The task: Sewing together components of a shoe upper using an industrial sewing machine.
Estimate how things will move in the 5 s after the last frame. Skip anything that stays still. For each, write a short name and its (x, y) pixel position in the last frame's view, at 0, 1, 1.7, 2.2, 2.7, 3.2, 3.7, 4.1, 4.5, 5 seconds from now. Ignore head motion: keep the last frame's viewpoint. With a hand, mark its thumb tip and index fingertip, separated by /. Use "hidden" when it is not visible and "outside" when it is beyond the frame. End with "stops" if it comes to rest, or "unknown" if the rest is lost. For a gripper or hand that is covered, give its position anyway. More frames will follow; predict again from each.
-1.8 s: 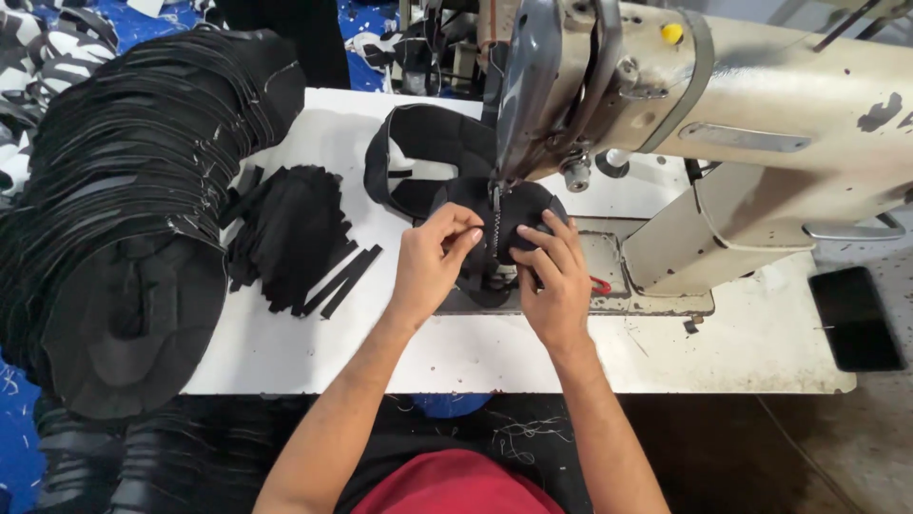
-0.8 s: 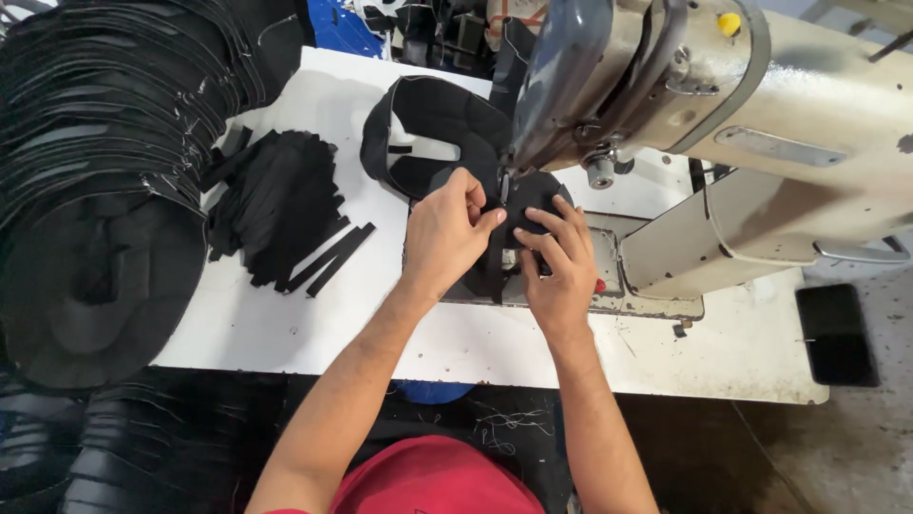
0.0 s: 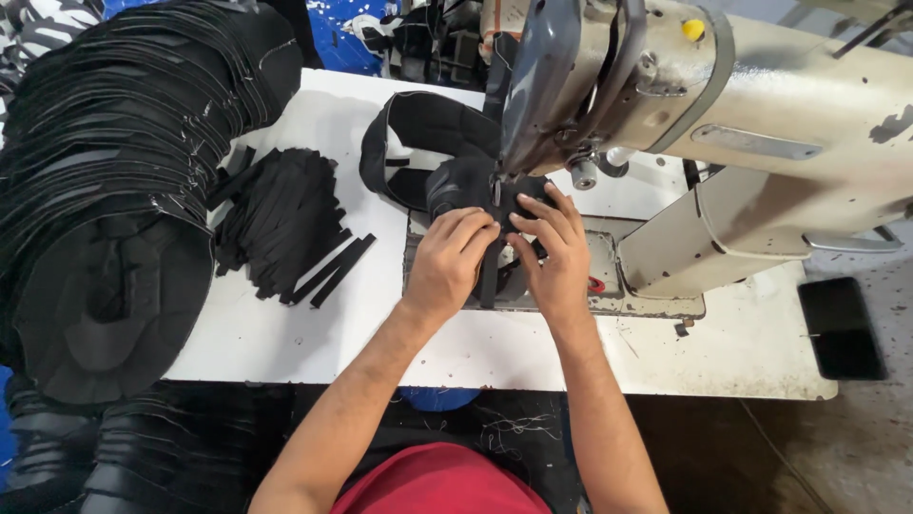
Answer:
black shoe upper: (488, 214) (493, 223) (482, 245) (484, 244) (489, 237) (491, 241) (498, 244) (497, 244) (502, 230) (511, 196)
black fabric strip: (489, 268) (494, 252) (495, 230) (534, 215) (534, 196) (531, 198) hidden hidden hidden hidden
metal sewing machine lever: (852, 243) (847, 253) (829, 260) (844, 245) (824, 260) (826, 260) (841, 251) (854, 246) stops
left hand: (487, 239)/(492, 225) (481, 230)/(495, 213) (484, 175)/(479, 147) (463, 211)/(429, 225) (438, 230)/(429, 235) (431, 247)/(423, 211) (435, 257)/(442, 248) (467, 278)/(493, 233) (469, 261)/(491, 214) (473, 224)/(483, 188)
right hand: (510, 236)/(516, 218) (769, 270)/(833, 231) (744, 272)/(810, 240) (758, 265)/(824, 229) (736, 273)/(799, 247) (739, 272)/(804, 243) (732, 262)/(815, 238) (530, 284)/(519, 237) (540, 266)/(518, 216) (554, 223)/(539, 172)

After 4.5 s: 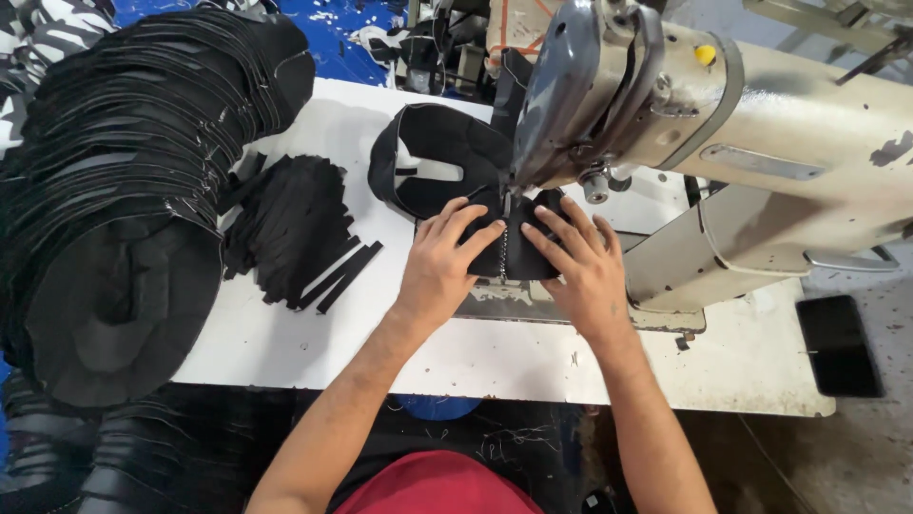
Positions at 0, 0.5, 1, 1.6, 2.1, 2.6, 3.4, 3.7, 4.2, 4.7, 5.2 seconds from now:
black shoe upper: (511, 240) (520, 207) (502, 170) (502, 170) (502, 170) (502, 170) (502, 170) (502, 170) (502, 133) (509, 124) (476, 135)
black shoe upper: (435, 157) (435, 157) (435, 157) (435, 157) (435, 157) (435, 157) (435, 157) (435, 157) (435, 157) (435, 157) (403, 156)
black shoe upper: (123, 307) (123, 307) (123, 307) (136, 337) (378, 353) (469, 312) (503, 258) (508, 248) stops
red thread snips: (596, 294) (596, 294) (596, 294) (596, 294) (596, 294) (596, 294) hidden hidden (607, 275) (598, 275) (589, 275)
left hand: (477, 270)/(501, 224) (482, 233)/(493, 199) (375, 273)/(360, 251) (32, 388)/outside (293, 315)/(297, 293) (535, 374)/(503, 333) (494, 216)/(483, 210) (496, 192)/(486, 181) (505, 160)/(492, 96) (514, 155)/(499, 108) (415, 180)/(376, 177)
right hand: (546, 276)/(527, 227) (561, 234)/(548, 184) (533, 332)/(532, 318) (522, 332)/(514, 324) (517, 342)/(510, 328) (544, 389)/(541, 369) (536, 225)/(541, 228) (546, 203)/(536, 205) (602, 284)/(602, 277) (565, 178)/(564, 166) (588, 282)/(594, 284)

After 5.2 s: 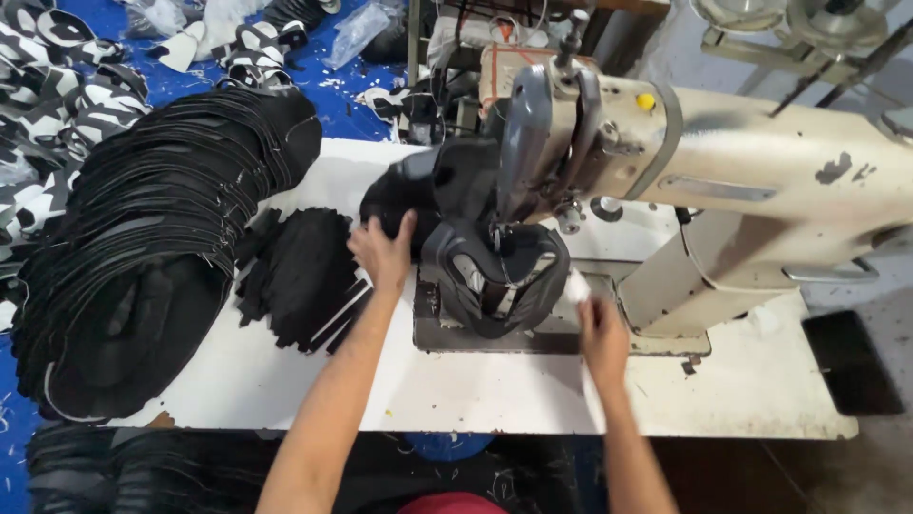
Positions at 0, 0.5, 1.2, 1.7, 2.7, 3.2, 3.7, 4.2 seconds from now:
black shoe upper: (465, 174) (467, 90) hidden hidden hidden hidden hidden hidden
black shoe upper: (399, 197) (438, 106) hidden hidden hidden hidden hidden hidden
red thread snips: (582, 297) (562, 317) (570, 322) (573, 309) stops
black fabric strip: (349, 323) (364, 312) (383, 297) (470, 322) (490, 294) stops
left hand: (413, 219)/(377, 218) (420, 159)/(425, 159) (392, 300)/(387, 292) (470, 318)/(463, 310) (497, 266)/(486, 264) (490, 263)/(479, 261) (494, 261)/(478, 261) (495, 255)/(470, 252)
right hand: (582, 304)/(588, 305) (563, 327)/(567, 317) (575, 332)/(579, 319) (512, 287)/(504, 272) (508, 294)/(509, 282) (506, 292)/(508, 280) (504, 293)/(506, 278) (505, 283)/(507, 267)

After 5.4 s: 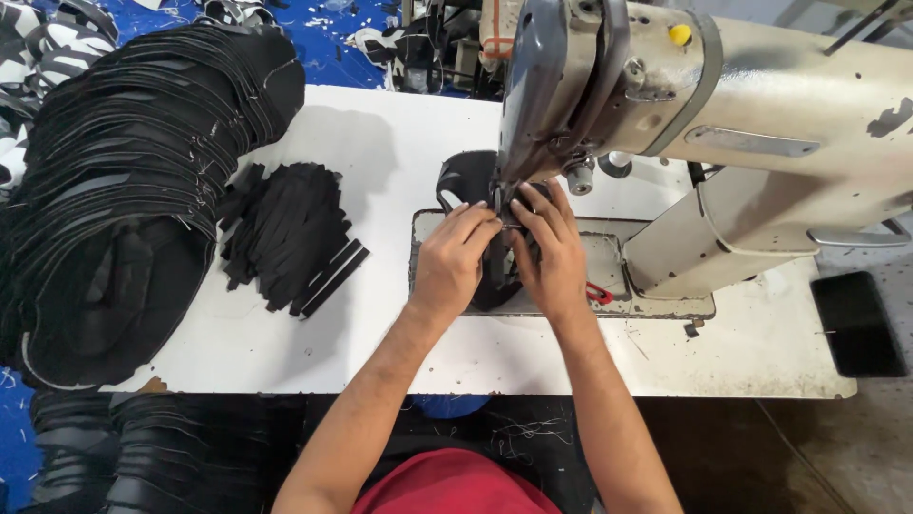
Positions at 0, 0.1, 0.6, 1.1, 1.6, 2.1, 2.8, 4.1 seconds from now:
black shoe upper: (492, 221) (492, 219) (500, 220) (491, 250) (486, 236) (482, 242) (496, 248) (471, 161)
black fabric strip: (496, 257) (496, 255) (497, 245) (541, 220) (530, 189) (530, 196) hidden hidden
metal sewing machine lever: (857, 238) (857, 238) (841, 249) (869, 248) (827, 253) (837, 256) (857, 235) (857, 235)
left hand: (481, 235)/(496, 222) (480, 234)/(495, 220) (468, 213)/(486, 206) (470, 223)/(438, 221) (455, 232)/(436, 228) (427, 248)/(419, 210) (482, 279)/(495, 233) (344, 258)/(321, 234)
right hand: (516, 230)/(517, 206) (524, 246)/(522, 207) (738, 274)/(797, 242) (759, 266)/(828, 233) (724, 277)/(783, 242) (733, 276)/(791, 245) (518, 302)/(524, 242) (544, 293)/(549, 256)

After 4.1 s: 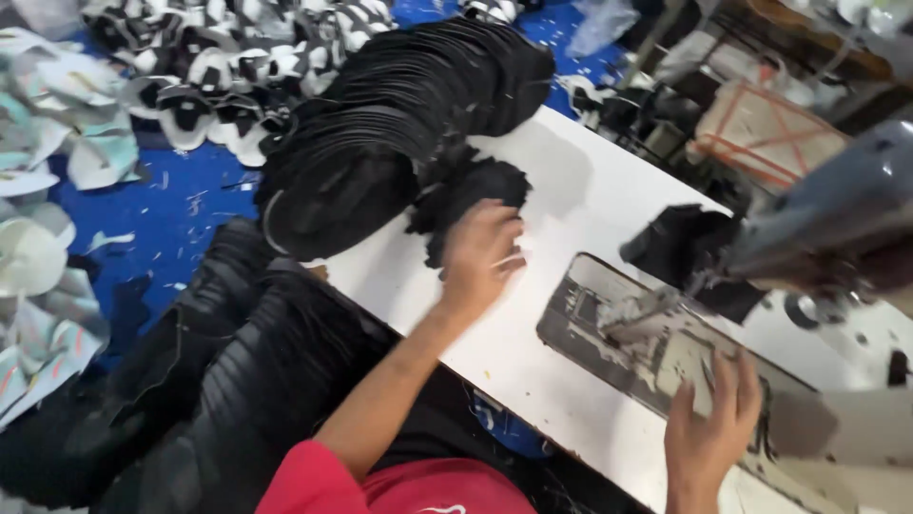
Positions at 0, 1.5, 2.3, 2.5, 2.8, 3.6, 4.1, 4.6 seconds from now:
black shoe upper: (692, 257) (692, 257) (692, 257) (692, 257) (749, 207) (764, 192) stops
black shoe upper: (340, 200) (595, 341) (689, 318) (684, 314) (683, 314) (683, 314) (683, 314) (683, 304)
red thread snips: (802, 398) (802, 398) (767, 375) (761, 372) (754, 367) (729, 390) (714, 404) (834, 408)
black fabric strip: (520, 268) (520, 268) (520, 268) (520, 268) hidden hidden (512, 256) (668, 354)
left hand: (522, 252)/(520, 223) (633, 432)/(617, 388) (681, 277)/(667, 262) (683, 259)/(674, 246) (680, 233)/(683, 206) (691, 221)/(692, 184) (522, 262)/(517, 254) (662, 349)/(665, 346)
right hand: (686, 384)/(714, 352) (615, 436)/(634, 428) (720, 304)/(740, 308) (732, 293)/(730, 305) (738, 351)/(737, 346) (754, 271)/(766, 243) (696, 393)/(708, 390) (699, 328)/(763, 283)

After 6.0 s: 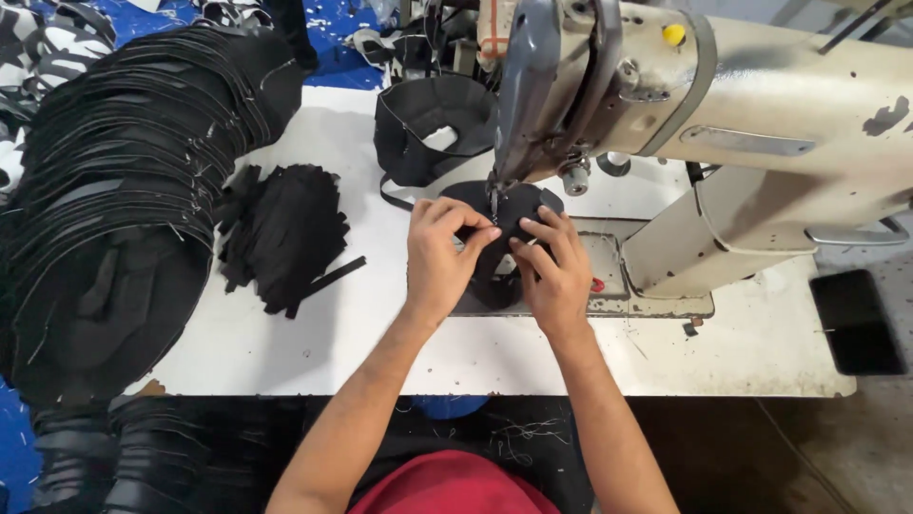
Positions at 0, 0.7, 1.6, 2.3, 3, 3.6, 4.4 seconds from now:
black shoe upper: (499, 236) (497, 236) (489, 231) (491, 238) (490, 259) (491, 248) (496, 239)
black fabric strip: (485, 264) (487, 277) (498, 274) (493, 248) (552, 214) (533, 191) (533, 191)
metal sewing machine lever: (859, 237) (859, 237) (859, 237) (848, 240) (824, 249) (828, 257) (851, 235)
left hand: (495, 231)/(482, 226) (494, 224)/(466, 220) (484, 255)/(492, 240) (479, 236)/(487, 225) (471, 221)/(437, 230) (408, 227)/(405, 226) (459, 273)/(465, 267)
right hand: (516, 250)/(517, 243) (511, 249)/(515, 241) (513, 236)/(516, 221) (749, 275)/(799, 231) (752, 269)/(815, 231) (723, 281)/(782, 247) (624, 260)/(652, 223)

